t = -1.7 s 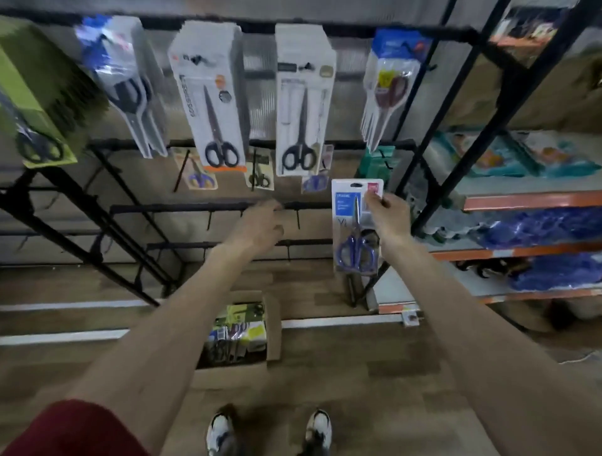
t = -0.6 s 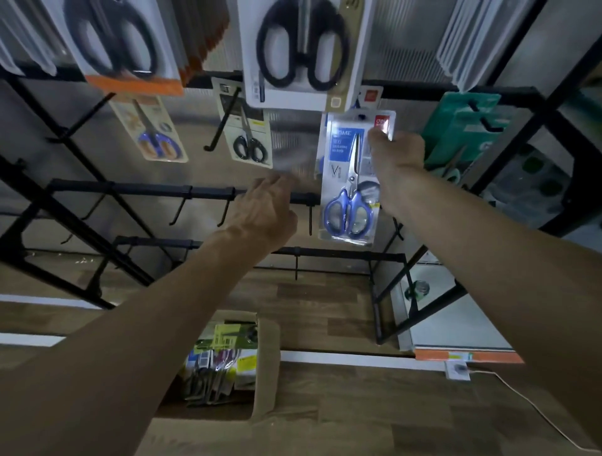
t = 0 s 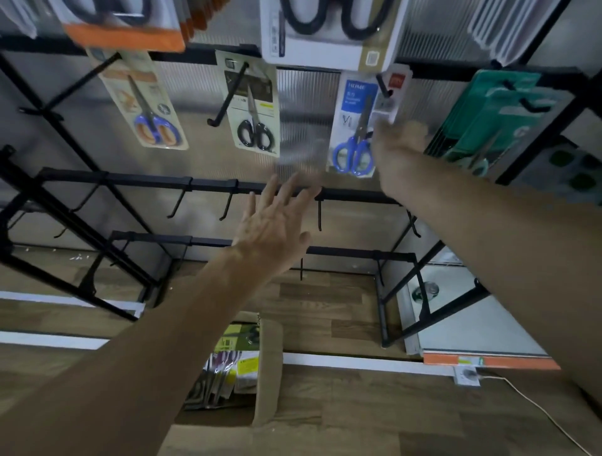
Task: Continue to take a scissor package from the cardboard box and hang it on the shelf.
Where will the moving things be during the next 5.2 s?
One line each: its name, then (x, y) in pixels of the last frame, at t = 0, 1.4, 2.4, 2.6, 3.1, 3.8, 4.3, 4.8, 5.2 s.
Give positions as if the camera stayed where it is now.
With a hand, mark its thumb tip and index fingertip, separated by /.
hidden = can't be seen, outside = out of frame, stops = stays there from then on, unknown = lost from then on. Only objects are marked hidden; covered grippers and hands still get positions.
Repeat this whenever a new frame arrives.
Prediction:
lime green scissors package: hidden hidden (226, 342) (231, 340) (224, 341) (216, 368) (199, 399) (188, 381) (137, 397)
lime green scissors package: hidden hidden (193, 333) (194, 333) (202, 336) (190, 376) (188, 374) (170, 355) (117, 358)
lime green scissors package: hidden hidden hidden hidden hidden hidden (200, 356) (189, 338) (149, 333)
black-handled scissors in white and blue package: hidden (177, 384) (177, 384) (177, 384) (177, 384) (167, 407) (169, 412) (160, 402) (85, 425)
left hand: (308, 230)/(316, 176) (142, 342)/(155, 309) (188, 354)/(179, 329) (193, 353)/(181, 329) (196, 356)/(187, 332) (187, 380)/(191, 369) (191, 386)/(198, 373) (187, 365)/(192, 357) (141, 376)/(143, 362)
right hand: (386, 119)/(388, 131) (170, 330)/(178, 315) (224, 350)/(245, 331) (226, 351)/(251, 334) (218, 358)/(238, 338) (205, 383)/(234, 365) (195, 388)/(209, 376) (175, 373)/(190, 356) (115, 385)/(152, 360)

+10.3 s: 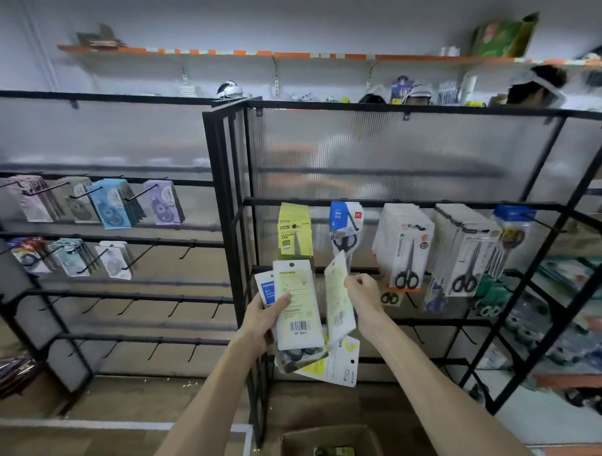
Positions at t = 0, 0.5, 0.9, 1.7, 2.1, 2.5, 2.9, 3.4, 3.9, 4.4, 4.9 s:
lime green scissors package: (339, 297) (313, 313) (305, 265) (289, 239) (293, 243) (293, 243) (293, 243) (293, 243) hidden hidden hidden
lime green scissors package: (297, 305) (282, 307) (267, 312) (276, 304) (312, 302) (338, 294) (326, 310) (315, 294) (300, 255) (299, 257) (295, 254)
black-handled scissors in white and blue package: (273, 306) (261, 301) (243, 309) (251, 297) (286, 317) (303, 323) (296, 324) (285, 314) (265, 322) (269, 314) (299, 312)
purple-handled scissors in peach package: (331, 361) (322, 370) (297, 364) (307, 347) (337, 366) (341, 368) (333, 380) (321, 358) (295, 356) (300, 347) (330, 359)
left hand: (292, 299)/(288, 295) (280, 303)/(277, 296) (261, 308)/(257, 303) (267, 296)/(265, 291) (288, 298)/(290, 300) (294, 303)/(295, 295) (296, 304)/(296, 297) (278, 297)/(279, 289) (257, 306)/(257, 299) (262, 296)/(261, 290) (290, 293)/(289, 288)
right hand: (347, 281)/(349, 285) (298, 299)/(310, 301) (314, 250)/(317, 249) (295, 253)/(298, 265) (318, 288)/(320, 294) (350, 270)/(340, 276) (321, 301)/(323, 297) (305, 261)/(313, 267) (305, 240)/(308, 238) (304, 241)/(304, 244) (293, 297)/(295, 293)

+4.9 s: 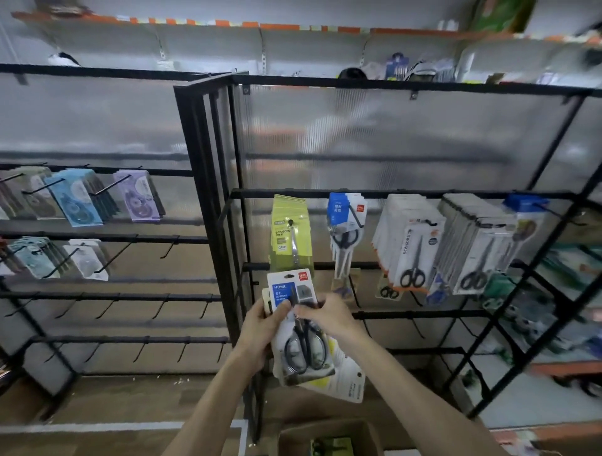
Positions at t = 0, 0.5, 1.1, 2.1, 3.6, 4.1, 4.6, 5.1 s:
black-handled scissors in white and blue package: (299, 324) (410, 324) (508, 326) (552, 394) outside outside outside (486, 399)
black-handled scissors in cream package: hidden (348, 334) (445, 341) (490, 403) outside outside (568, 436) (437, 420)
purple-handled scissors in peach package: (337, 379) (392, 393) (497, 393) outside outside outside outside outside
left hand: (288, 303)/(287, 297) (342, 311)/(342, 306) (436, 319)/(432, 310) (482, 372)/(472, 361) outside/(597, 394) (601, 403)/(596, 388) (556, 403)/(542, 388) (425, 390)/(420, 380)
right hand: (292, 308)/(294, 302) (411, 308)/(412, 308) (501, 313)/(500, 312) (534, 370)/(525, 371) outside outside (596, 390)/(588, 389) (465, 375)/(461, 375)

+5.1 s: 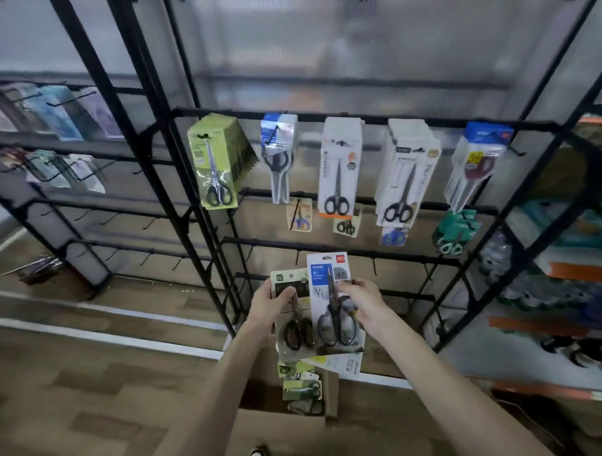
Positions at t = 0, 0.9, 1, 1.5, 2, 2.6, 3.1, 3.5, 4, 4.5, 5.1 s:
black-handled scissors in white and blue package: (334, 303) (231, 250) (231, 248) (238, 238) (246, 226) (248, 212) stops
black-handled scissors in cream package: (293, 315) (231, 316) (232, 314) (227, 296) (227, 276) (251, 264) (338, 270) (362, 286) (357, 272) (348, 254) (353, 264)
purple-handled scissors in peach package: (336, 363) (256, 339) (257, 335) (249, 315) (250, 292) (253, 305) (293, 302) (326, 301) (325, 292) (330, 287) (328, 281)
left hand: (291, 291)/(290, 284) (230, 304)/(232, 301) (231, 301)/(232, 297) (227, 283)/(228, 279) (225, 263)/(225, 259) (250, 260)/(249, 259) (286, 274)/(291, 272) (320, 269)/(321, 263) (316, 262)/(321, 258) stops
right hand: (335, 286)/(332, 286) (236, 237)/(235, 240) (237, 237)/(236, 240) (246, 226)/(244, 230) (251, 212)/(254, 219) (248, 258)/(251, 263) (344, 266)/(345, 269) (371, 275)/(368, 282) (364, 264)/(364, 271) (355, 245)/(355, 248) (357, 260)/(356, 264)

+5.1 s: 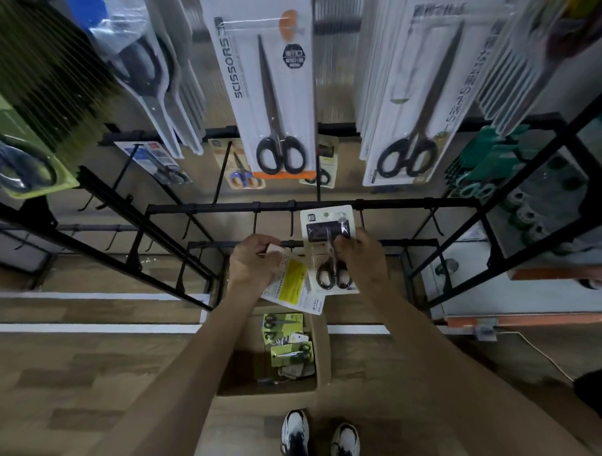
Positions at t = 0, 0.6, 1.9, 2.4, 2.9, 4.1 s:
black-handled scissors in cream package: (330, 250) (323, 236) (312, 182) (312, 182) (312, 182) hidden
purple-handled scissors in peach package: (293, 281) (294, 284) (335, 408) outside (202, 387) (219, 239)
left hand: (276, 254)/(282, 243) (276, 253)/(278, 244) (336, 453)/outside outside (46, 396)/(82, 378) (162, 243)/(166, 243)
right hand: (338, 240)/(336, 246) (332, 221)/(329, 225) (334, 355)/(333, 362) outside (219, 381)/(211, 371) (229, 232)/(229, 235)

